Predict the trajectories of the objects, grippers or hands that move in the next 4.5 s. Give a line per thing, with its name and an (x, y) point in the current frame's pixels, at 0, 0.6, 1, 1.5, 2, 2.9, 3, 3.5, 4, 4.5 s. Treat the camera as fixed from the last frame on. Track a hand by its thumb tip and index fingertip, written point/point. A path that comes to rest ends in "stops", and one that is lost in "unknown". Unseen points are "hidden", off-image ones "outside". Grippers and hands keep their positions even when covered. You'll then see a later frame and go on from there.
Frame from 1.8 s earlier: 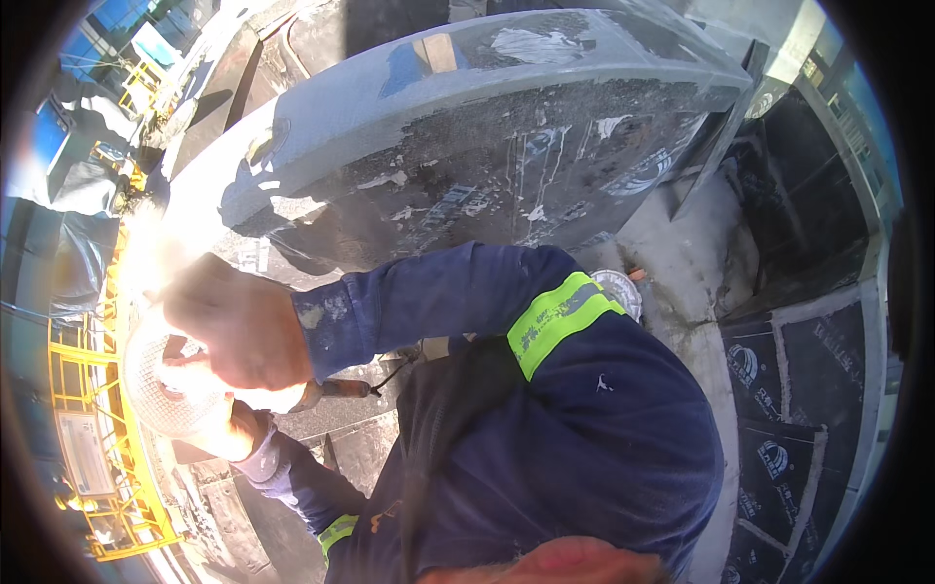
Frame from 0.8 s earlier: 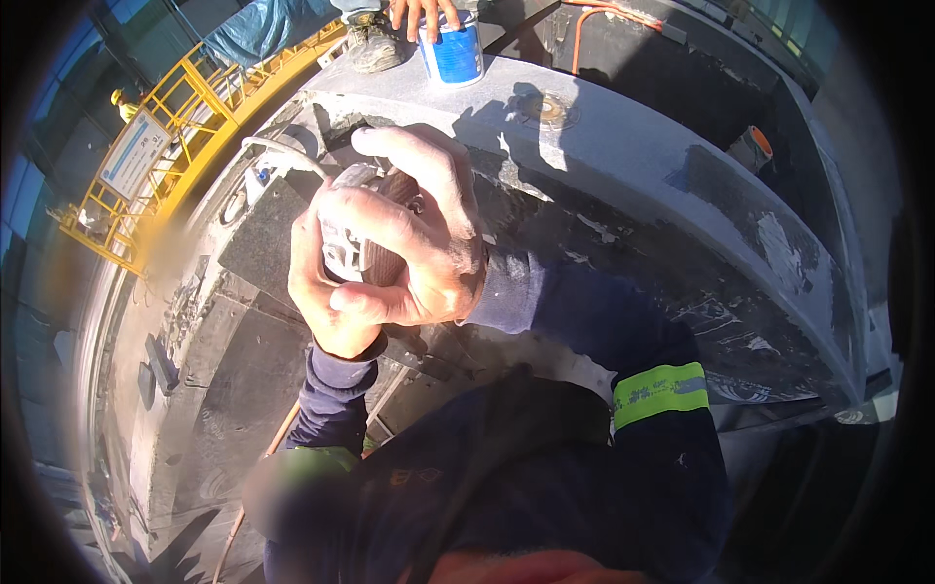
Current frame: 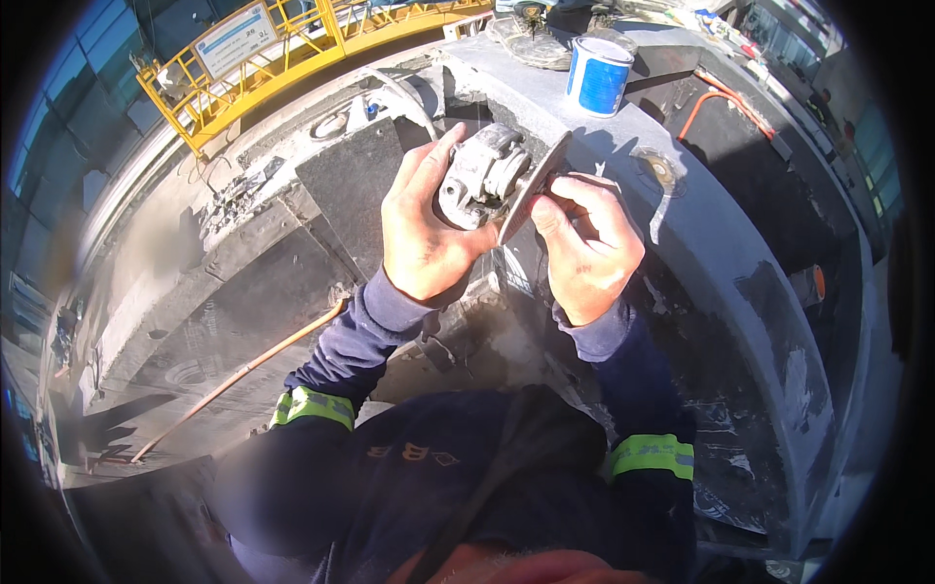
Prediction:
orange angle grinder with polishing pad: (479, 187) (536, 201) (584, 246) (575, 173) (613, 178) (561, 119) (532, 97) (534, 75) (504, 76) (524, 86)
left hand: (501, 224)/(458, 128) (526, 234)/(459, 118) (548, 267)/(461, 119) (546, 228)/(423, 107) (535, 168)/(457, 64) (395, 301)/(371, 281) (381, 367)/(358, 354) (352, 439)/(341, 435) (363, 334)/(359, 315) (349, 307)/(351, 279)
right hand: (531, 204)/(556, 178) (479, 256)/(515, 174) (522, 221)/(594, 109) (513, 146)/(605, 28) (540, 85)/(618, 15) (527, 70)/(546, 49) (515, 60)/(528, 53) (550, 69)/(574, 60) (524, 73)/(555, 58) (552, 29)/(577, 7)

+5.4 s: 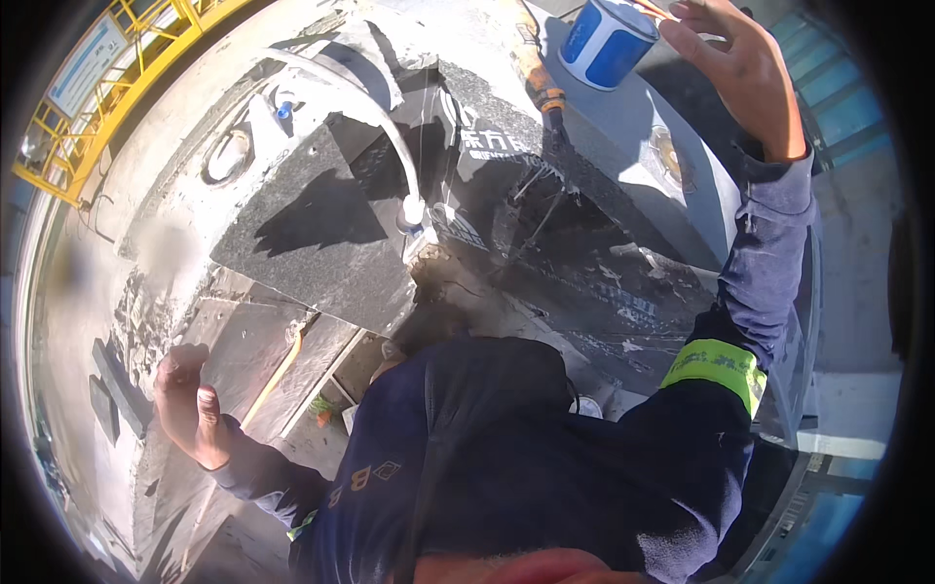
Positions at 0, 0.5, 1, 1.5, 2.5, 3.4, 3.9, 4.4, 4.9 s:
yellow segmented cutting blade: (668, 155) (671, 185) (693, 45) (695, 25) (685, 37) (695, 131) (646, 131) (653, 128) (653, 128)
round metal can lid: (628, 12) (628, 12) (628, 12) (628, 12) (635, 24) (617, 10) outside (123, 206) (199, 205)
left hand: (202, 389)/(176, 344) (361, 260)/(330, 173) (614, 42)/outside (630, 56)/(640, 6) (629, 59)/(638, 15) (617, 29)/outside outside (164, 202)/(96, 193) (235, 206)/(155, 214)
right hand: (692, 39)/(697, 11) (679, 219)/(673, 194) (707, 58)/(696, 42) (697, 34)/(682, 27) (699, 37)/(678, 29) (699, 124)/(687, 109) (648, 110)/(650, 92) (763, 161)/(759, 135) (653, 183)/(646, 131)

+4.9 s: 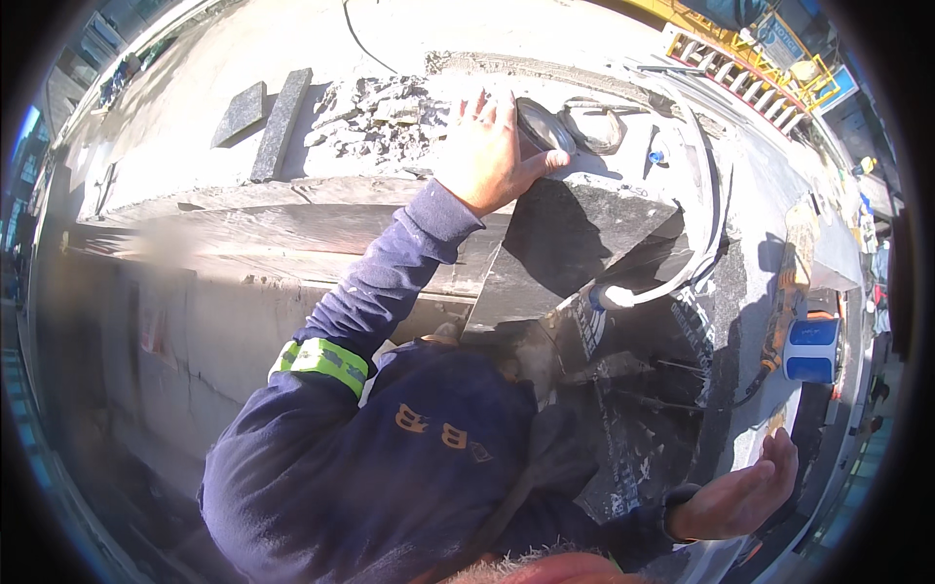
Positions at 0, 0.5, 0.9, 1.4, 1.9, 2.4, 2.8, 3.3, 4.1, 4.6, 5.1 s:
orange angle grinder with polishing pad: (789, 285) (789, 285) (789, 285) (781, 277) (793, 301) (790, 506) outside outside outside outside outside
small metal putty scraper: (421, 111) (443, 117) (427, 79) (424, 122) (443, 167) (724, 446) outside outside outside outside outside
left hand: (563, 166)/(498, 80) (448, 135)/(446, 76) (431, 109)/(428, 43) (434, 143)/(426, 119) (460, 201)/(471, 180) (678, 527)/(738, 457) outside outside outside outside outside/(686, 579)
right hand: (773, 469)/(793, 440) (775, 443)/(791, 408) (756, 427)/(779, 409) (783, 225)/(800, 235) (803, 233)/(805, 237) (801, 552)/(845, 466) outside outside outside outside outside

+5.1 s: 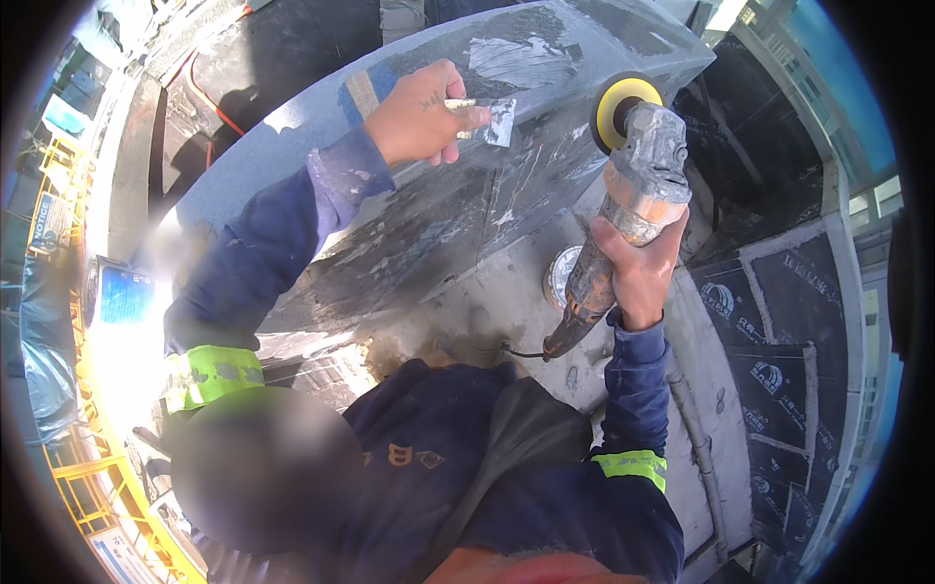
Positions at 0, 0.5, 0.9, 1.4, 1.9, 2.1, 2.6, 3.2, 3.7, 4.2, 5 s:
orange angle grinder with polishing pad: (625, 219) (575, 215) (556, 205) (536, 194) (534, 194) (534, 195) (534, 197) (526, 207) (524, 211) (516, 216) (523, 209)
left hand: (474, 117)/(458, 106) (468, 136)/(444, 121) (469, 130)/(431, 130) (468, 130)/(434, 127) (467, 131)/(431, 128) (470, 130)/(434, 127) (468, 129)/(432, 127) (467, 128)/(432, 128) (465, 126)/(426, 129) stops
right hand: (597, 219)/(654, 184) (539, 223)/(610, 179) (520, 219)/(589, 184) (499, 210)/(575, 172) unknown

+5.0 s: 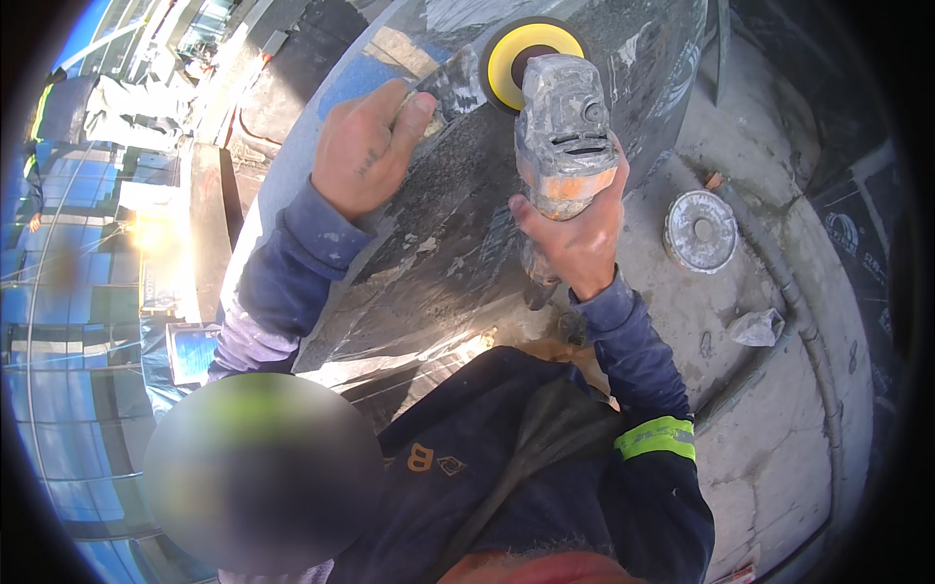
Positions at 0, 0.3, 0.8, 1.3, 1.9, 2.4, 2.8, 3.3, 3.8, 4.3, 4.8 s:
orange angle grinder with polishing pad: (565, 175) (556, 187) (565, 182) (568, 184) (546, 202) (563, 202) (552, 200) stops
right hand: (519, 197)/(603, 125) (513, 206)/(595, 131) (516, 203)/(598, 135) (518, 205)/(599, 138) (506, 223)/(584, 147) (517, 223)/(595, 157) (503, 218)/(580, 154) (504, 217)/(580, 156) (499, 214)/(578, 154) (496, 219)/(570, 157) (498, 211)/(575, 156)

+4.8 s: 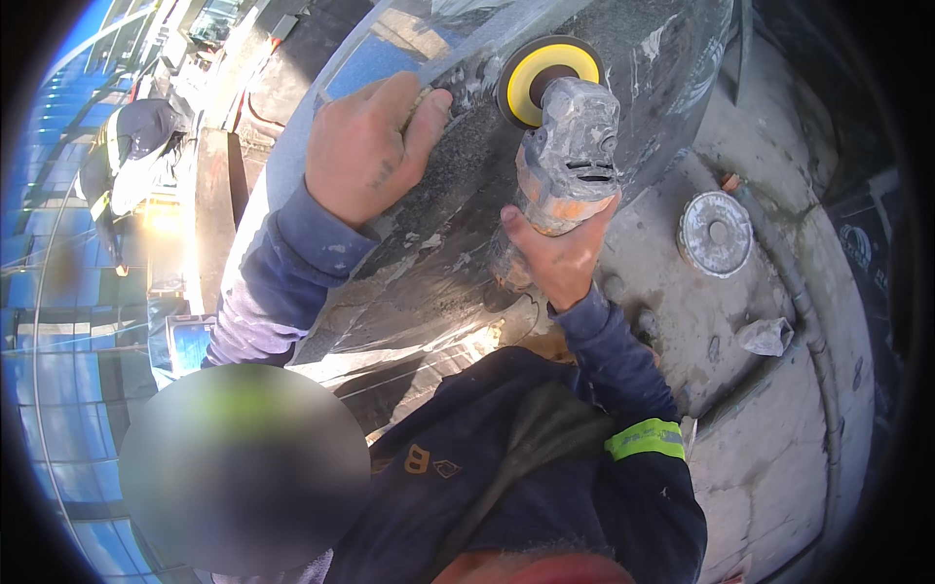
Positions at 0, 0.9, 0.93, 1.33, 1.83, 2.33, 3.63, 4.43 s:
orange angle grinder with polishing pad: (565, 197) (558, 200) (566, 196) (635, 207) (575, 185) (560, 190) (517, 367) (379, 472)
small metal putty scraper: (462, 82) (454, 89) (454, 89) (479, 94) (469, 95) (463, 97) (395, 501) hidden
left hand: (447, 100)/(407, 118) (444, 111)/(411, 121) (443, 109)/(413, 118) (438, 149)/(456, 138) (444, 134)/(443, 46) (448, 135)/(425, 31) (400, 498)/(407, 504) outside
right hand: (506, 212)/(592, 154) (505, 213)/(601, 159) (510, 209)/(605, 157) (580, 206)/(659, 176) (514, 202)/(605, 145) (503, 207)/(594, 146) (504, 396)/(462, 287) (351, 485)/(335, 441)

